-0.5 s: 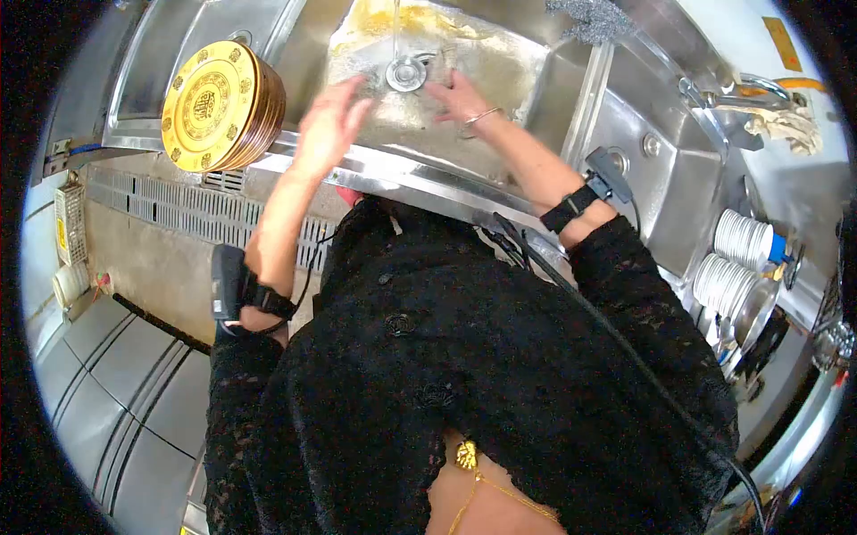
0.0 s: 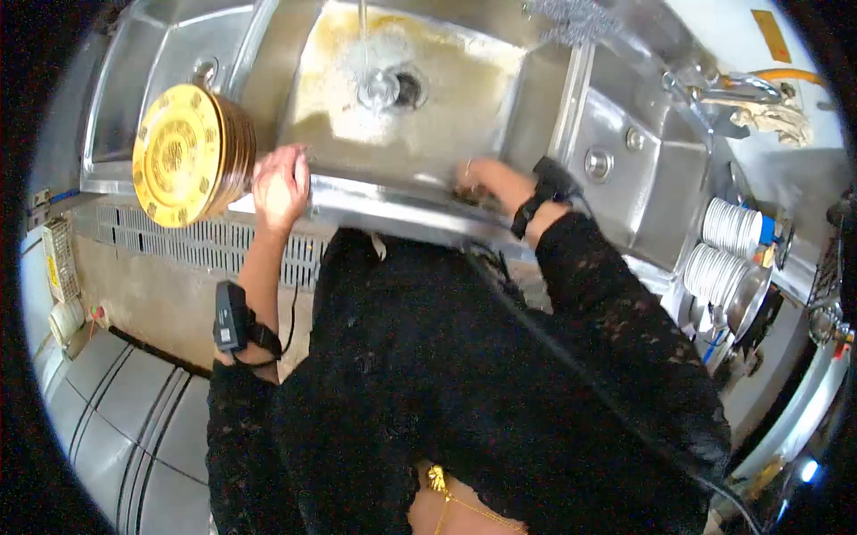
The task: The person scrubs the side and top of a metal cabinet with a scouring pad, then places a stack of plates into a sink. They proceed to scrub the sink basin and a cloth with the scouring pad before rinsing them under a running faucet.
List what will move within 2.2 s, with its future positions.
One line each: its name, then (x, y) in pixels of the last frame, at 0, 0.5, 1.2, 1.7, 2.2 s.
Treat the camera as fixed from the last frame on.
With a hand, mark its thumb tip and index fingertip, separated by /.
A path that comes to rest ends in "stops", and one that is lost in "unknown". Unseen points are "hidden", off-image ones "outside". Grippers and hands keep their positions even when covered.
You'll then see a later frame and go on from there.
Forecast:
steel mesh scouring pad: (576, 19) (576, 19) (487, 55) (412, 148) (418, 148)
round metal drain strainer: (379, 90) (379, 90) (379, 90) (379, 90) (359, 86)
right hand: (461, 192)/(465, 192) (540, 34)/(548, 12) (494, 68)/(504, 42) (432, 168)/(428, 150) (359, 103)/(356, 68)

